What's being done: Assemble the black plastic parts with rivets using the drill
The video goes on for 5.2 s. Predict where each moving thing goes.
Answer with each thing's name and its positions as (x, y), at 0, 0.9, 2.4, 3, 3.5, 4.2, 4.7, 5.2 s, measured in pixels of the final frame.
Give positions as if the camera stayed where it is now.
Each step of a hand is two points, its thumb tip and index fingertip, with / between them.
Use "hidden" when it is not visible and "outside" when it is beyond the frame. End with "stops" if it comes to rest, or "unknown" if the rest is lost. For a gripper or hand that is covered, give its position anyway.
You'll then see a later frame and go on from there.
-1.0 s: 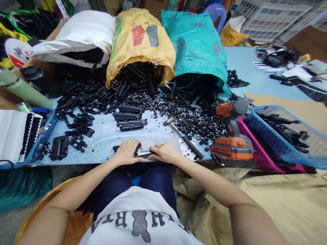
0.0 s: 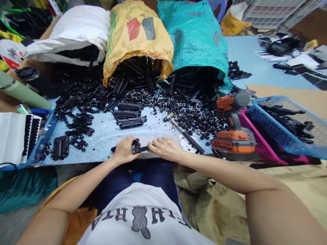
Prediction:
black plastic channel with hinged arm: (128, 148) (123, 140) (130, 144) (132, 144) (133, 144) (145, 142) stops
long black plastic bar: (146, 148) hidden (146, 145) (147, 143) (148, 143) (159, 143) (166, 147) (166, 147)
left hand: (141, 153)/(136, 140) (160, 138)/(156, 123) (144, 150)/(141, 138) (143, 148)/(141, 137) (145, 148)/(142, 138) (156, 125)/(158, 121) (155, 113)/(157, 112) (138, 126)/(138, 124)
right hand: (151, 148)/(151, 145) (150, 142)/(146, 140) (149, 147)/(153, 141) (151, 145)/(155, 139) (152, 145)/(156, 139) (160, 148)/(165, 143) (183, 119)/(179, 118) (163, 139)/(160, 136)

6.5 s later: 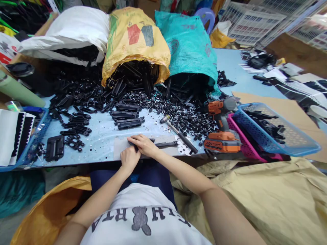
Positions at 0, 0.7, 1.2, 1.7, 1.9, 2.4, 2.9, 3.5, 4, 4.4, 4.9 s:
long black plastic bar: (165, 145) (165, 145) (165, 145) (160, 147) (159, 146) (163, 146) (163, 146) (163, 146) (163, 146) (154, 146) (154, 151)
small hammer: (179, 134) (179, 134) (179, 134) (179, 134) (179, 134) (181, 134) (180, 132) (169, 136) (173, 133) (175, 135) (175, 135)
left hand: (139, 149)/(136, 151) (138, 148)/(134, 153) (136, 150)/(131, 149) (152, 150)/(150, 140) (151, 149)/(149, 140) (145, 147)/(146, 141) (131, 144)/(130, 140) (137, 145)/(139, 137) (141, 148)/(139, 137) (130, 139)/(130, 135) (141, 143)/(136, 147)
right hand: (137, 144)/(128, 138) (138, 144)/(128, 137) (137, 146)/(128, 139) (155, 151)/(152, 140) (156, 149)/(153, 139) (170, 138)/(169, 130) (181, 133)/(181, 134) (173, 139)/(172, 143) (166, 138)/(168, 131) (153, 148)/(157, 145) (152, 154)/(157, 152)

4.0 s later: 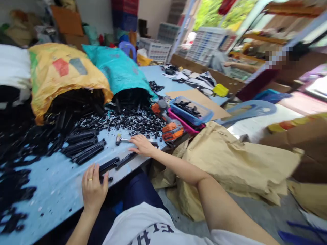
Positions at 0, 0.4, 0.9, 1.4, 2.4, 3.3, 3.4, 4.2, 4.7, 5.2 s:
black plastic channel with hinged arm: (107, 167) (103, 169) (106, 174) (115, 234) hidden hidden hidden hidden hidden hidden
long black plastic bar: (126, 160) (120, 164) (119, 170) (133, 222) hidden hidden hidden hidden hidden hidden
black plastic channel: hidden hidden hidden hidden (90, 106) (115, 166) (115, 167) (107, 172) (111, 171) (115, 177)
short black plastic link: hidden hidden hidden hidden hidden (73, 186) (84, 190) (89, 180) (103, 180) (107, 187)
left hand: (107, 173)/(100, 163) (90, 171)/(90, 166) (104, 168)/(101, 176) (97, 231)/(108, 223) (60, 165)/(50, 159) (71, 198)/(76, 186) (83, 203)/(91, 188) (93, 180)/(92, 171) (99, 176)/(104, 179) (103, 181)/(104, 192)
right hand: (128, 150)/(129, 143) (119, 166)/(123, 161) (118, 174)/(125, 168) (139, 206)/(137, 205) (94, 112)/(95, 109) (120, 170)/(119, 162) (121, 171)/(118, 163) (97, 173)/(92, 164) (98, 171)/(100, 162) (111, 185)/(106, 172)

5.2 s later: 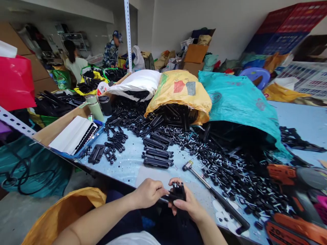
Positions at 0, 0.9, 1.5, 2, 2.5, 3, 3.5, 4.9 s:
black plastic channel: (179, 199) (186, 191) (181, 186) (181, 168) (179, 165) (175, 175) (169, 174) (184, 183)
short black plastic link: (167, 198) (164, 181) (165, 175) (166, 169) (160, 170) (155, 170) (154, 191) hidden
left hand: (167, 190)/(161, 199) (166, 184)/(169, 179) (161, 164)/(164, 156) (166, 173)/(169, 164) (164, 165)/(169, 159) (157, 172)/(156, 163) (159, 177)/(165, 175) (184, 176)/(186, 167)
right hand: (174, 202)/(171, 185) (173, 177)/(167, 172) (173, 176)/(169, 166) (170, 178)/(168, 162) (167, 173)/(170, 158) (166, 164)/(163, 155) (207, 134)/(204, 133) (178, 196)/(182, 194)

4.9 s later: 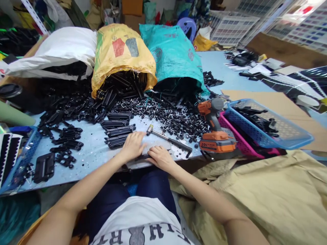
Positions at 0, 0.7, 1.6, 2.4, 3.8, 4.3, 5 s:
black plastic channel: (137, 158) (137, 158) (115, 164) (133, 162) (134, 158) outside hidden
long black plastic bar: (149, 159) (152, 157) (152, 157) (152, 157) (150, 157) (158, 207) hidden
left hand: (146, 142)/(145, 133) (118, 143)/(120, 142) (113, 155)/(115, 158) (118, 162)/(116, 162) (138, 163)/(136, 151) (121, 218)/(143, 208) (134, 131)/(122, 124)
right hand: (145, 160)/(149, 155) (161, 128)/(161, 129) (141, 155)/(139, 155) (118, 166)/(114, 156) (149, 161)/(153, 150) (148, 200)/(133, 191) (207, 115)/(218, 111)

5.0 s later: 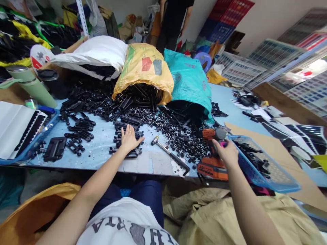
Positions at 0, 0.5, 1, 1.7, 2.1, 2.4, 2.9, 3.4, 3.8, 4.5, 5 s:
orange cordless drill: (215, 152) (213, 152) (169, 118) (144, 110) (141, 109) (139, 112) (140, 121) (129, 129) (126, 132) (146, 132) (168, 121)
left hand: (144, 138)/(134, 128) (140, 129)/(135, 121) (148, 140)/(143, 129) (148, 141)/(142, 129) (148, 141)/(141, 129) (148, 141)/(141, 129) (144, 152)/(138, 138) (139, 159)/(134, 143) (138, 159)/(134, 143) (134, 153)/(130, 138) (136, 134)/(137, 126)
right hand: (213, 141)/(222, 140) (199, 141)/(205, 143) (157, 121)/(156, 117) (135, 118)/(137, 117) (133, 118)/(135, 117) (131, 122)/(132, 121) (131, 131)/(133, 130) (121, 141)/(124, 137) (115, 145)/(119, 141) (135, 140)/(135, 138) (156, 127)/(159, 126)

